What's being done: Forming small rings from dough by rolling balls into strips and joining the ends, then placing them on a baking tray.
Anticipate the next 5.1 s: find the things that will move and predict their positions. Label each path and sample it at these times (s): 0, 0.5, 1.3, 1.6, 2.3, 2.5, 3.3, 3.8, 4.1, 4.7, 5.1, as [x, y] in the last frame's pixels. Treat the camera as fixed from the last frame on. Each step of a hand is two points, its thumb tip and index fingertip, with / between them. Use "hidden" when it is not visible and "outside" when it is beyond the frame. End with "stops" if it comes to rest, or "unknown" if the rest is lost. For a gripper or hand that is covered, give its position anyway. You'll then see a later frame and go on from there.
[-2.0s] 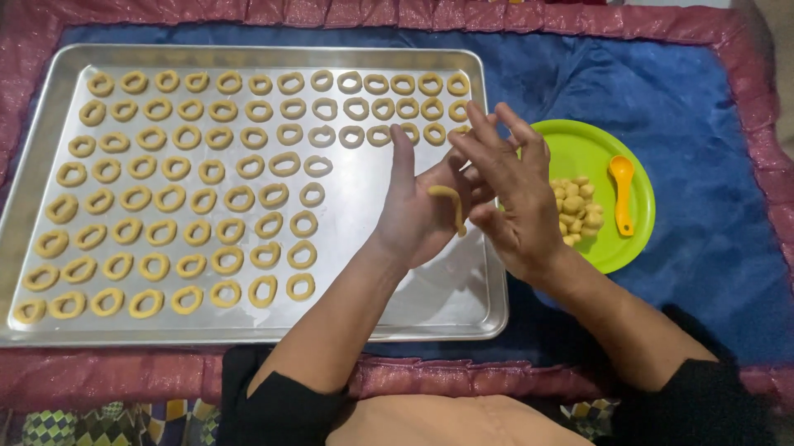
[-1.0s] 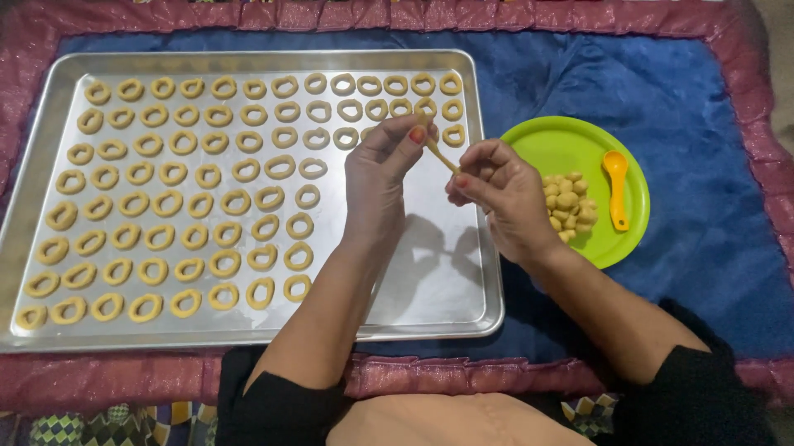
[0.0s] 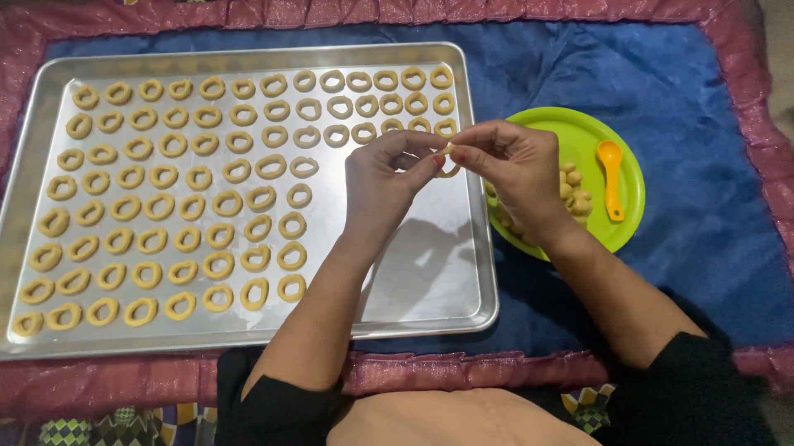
yellow dough piece: [447, 162] [361, 169] [330, 164] stops
yellow dough piece: hidden hidden hidden hidden hidden [479, 188] hidden hidden [444, 207] [417, 203] hidden
left hand: [442, 161]/[442, 142] [354, 163]/[356, 138] [327, 162]/[323, 151] [310, 152]/[315, 134] [450, 145]/[461, 133] [406, 144]/[468, 133] [335, 158]/[411, 111] [340, 164]/[438, 120] [352, 147]/[469, 124] [344, 152]/[444, 126] [349, 157]/[444, 130]
right hand: [449, 152]/[454, 139] [375, 153]/[374, 143] [347, 153]/[345, 151] [386, 133]/[377, 127] [500, 222]/[504, 219] [478, 194]/[479, 178] [391, 329]/[396, 222] [406, 332]/[403, 229] [446, 270]/[457, 147] [411, 295]/[413, 192] [407, 344]/[390, 241]

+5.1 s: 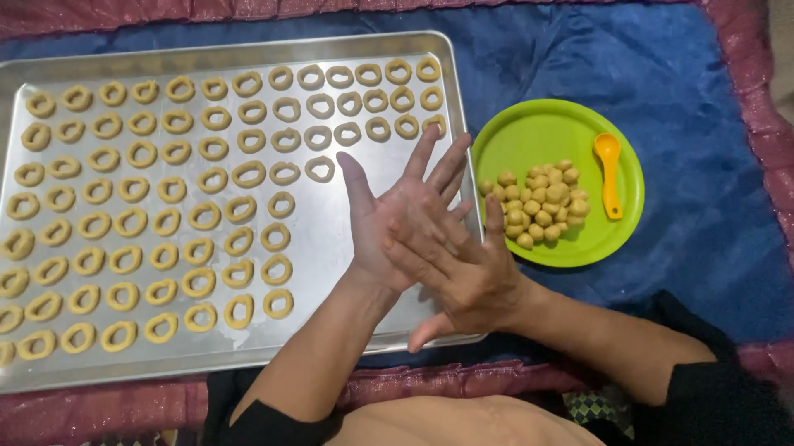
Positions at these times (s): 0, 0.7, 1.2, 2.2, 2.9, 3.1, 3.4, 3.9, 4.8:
yellow dough piece: hidden hidden [449, 222] hidden [439, 215] [426, 201] [400, 191] [429, 208] hidden
left hand: [337, 156]/[436, 126] [346, 152]/[448, 126] [346, 152]/[462, 129] [330, 156]/[429, 117] [364, 153]/[484, 149] [350, 145]/[462, 127] [327, 147]/[406, 119] [377, 152]/[447, 153] [355, 152]/[460, 135]
right hand: [405, 349]/[383, 243] [411, 341]/[386, 240] [429, 283]/[437, 160] [396, 343]/[378, 235] [420, 253]/[446, 139] [463, 222]/[474, 144] [463, 221]/[460, 194] [465, 226]/[463, 201] [433, 313]/[405, 224]

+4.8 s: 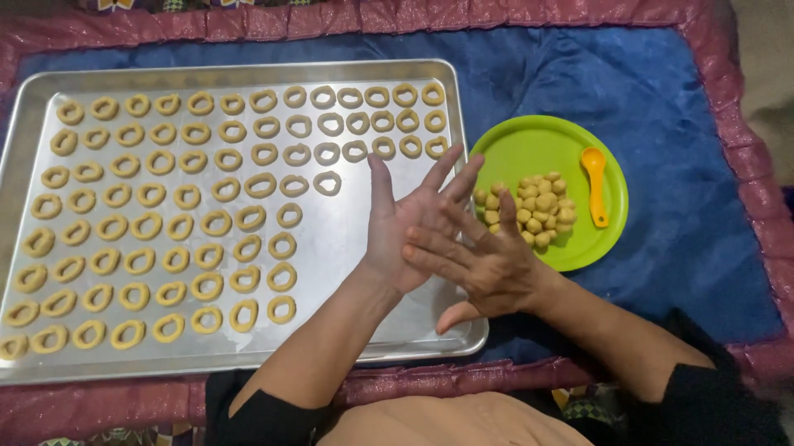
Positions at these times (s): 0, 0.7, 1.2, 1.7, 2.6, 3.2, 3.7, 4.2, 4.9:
yellow dough piece: hidden hidden [425, 239] [429, 222] [436, 186] [427, 194] [413, 197] [368, 175] [361, 181]
left hand: [359, 161]/[462, 145] [349, 169]/[446, 136] [354, 166]/[464, 146] [350, 166]/[453, 141] [442, 172]/[447, 172] [409, 175]/[401, 166] [407, 193]/[406, 178] [362, 171]/[361, 153] [352, 177]/[353, 166]
right hand: [434, 321]/[407, 233] [414, 331]/[397, 231] [440, 300]/[423, 193] [407, 325]/[396, 221] [458, 190]/[445, 157] [464, 190]/[459, 169] [417, 176]/[418, 164] [376, 162]/[378, 152] [369, 164]/[369, 162]

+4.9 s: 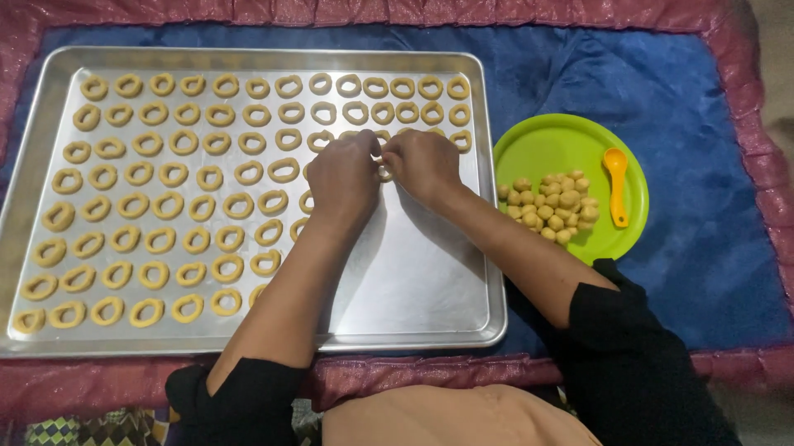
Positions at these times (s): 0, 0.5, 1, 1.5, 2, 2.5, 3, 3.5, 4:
yellow dough piece: hidden hidden hidden [447, 184] [443, 187] [441, 190] [423, 195] [432, 202] hidden
left hand: [370, 169]/[372, 157] [400, 134]/[395, 112] [409, 137]/[457, 103] [362, 149]/[454, 107] [356, 147]/[458, 109] [363, 144]/[463, 114] [363, 143]/[466, 118] stops
right hand: [388, 157]/[388, 154] [518, 185]/[514, 182] [445, 233]/[442, 196] [437, 257]/[452, 155] [408, 293]/[420, 186] [422, 266]/[436, 165] [411, 280]/[420, 180] [420, 280]/[428, 175] [403, 289]/[416, 186]

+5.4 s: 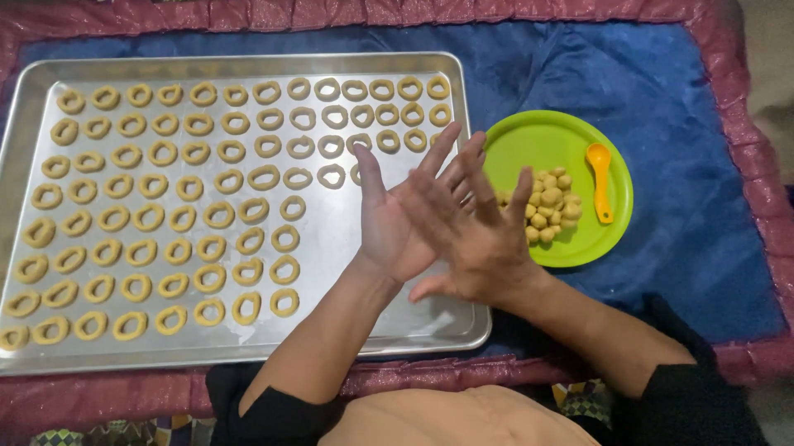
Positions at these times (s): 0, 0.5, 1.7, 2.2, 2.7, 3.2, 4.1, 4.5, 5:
yellow dough piece: hidden [413, 211] hidden hidden hidden [433, 218] [438, 181] [451, 170] [428, 171]
left hand: [351, 148]/[458, 127] [354, 146]/[456, 128] [355, 144]/[449, 125] [352, 142]/[458, 122] [356, 145]/[453, 122] [364, 144]/[481, 131] [426, 145]/[433, 140] [434, 159]/[426, 146] [424, 164]/[426, 148]
right hand: [401, 295]/[401, 190] [404, 288]/[407, 181] [400, 327]/[383, 229] [403, 304]/[396, 201] [397, 330]/[386, 230] [440, 251]/[440, 142] [441, 207]/[448, 169] [478, 157]/[474, 141] [435, 148]/[438, 138]

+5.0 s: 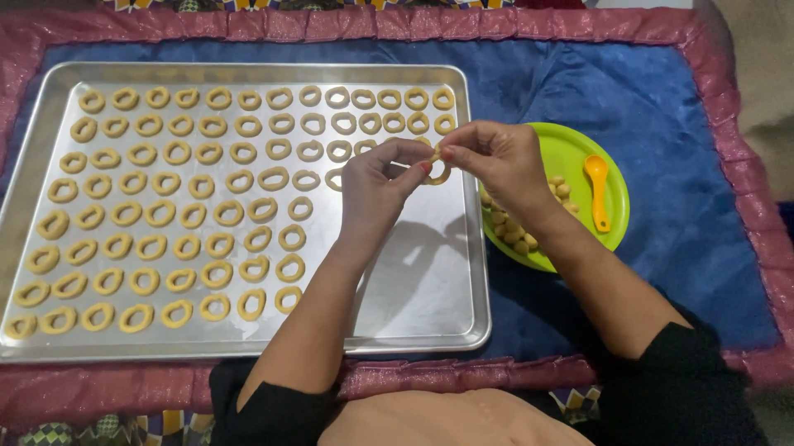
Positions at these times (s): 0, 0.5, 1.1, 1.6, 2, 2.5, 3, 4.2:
yellow dough piece: [435, 170] [399, 174] [404, 175] [393, 173] stops
yellow dough piece: hidden hidden hidden hidden [512, 158] [472, 179] [422, 205] hidden
left hand: [430, 167]/[431, 152] [396, 170]/[394, 155] [388, 165]/[391, 157] [394, 132]/[393, 118] [411, 141]/[442, 123] [325, 149]/[405, 106] [339, 154]/[430, 107] [343, 151]/[437, 116]
right hand: [440, 153]/[443, 143] [403, 167]/[408, 158] [417, 161]/[413, 157] [539, 189]/[539, 193] [505, 169]/[513, 150] [405, 331]/[394, 221] [415, 300]/[417, 188] [399, 292]/[399, 192]

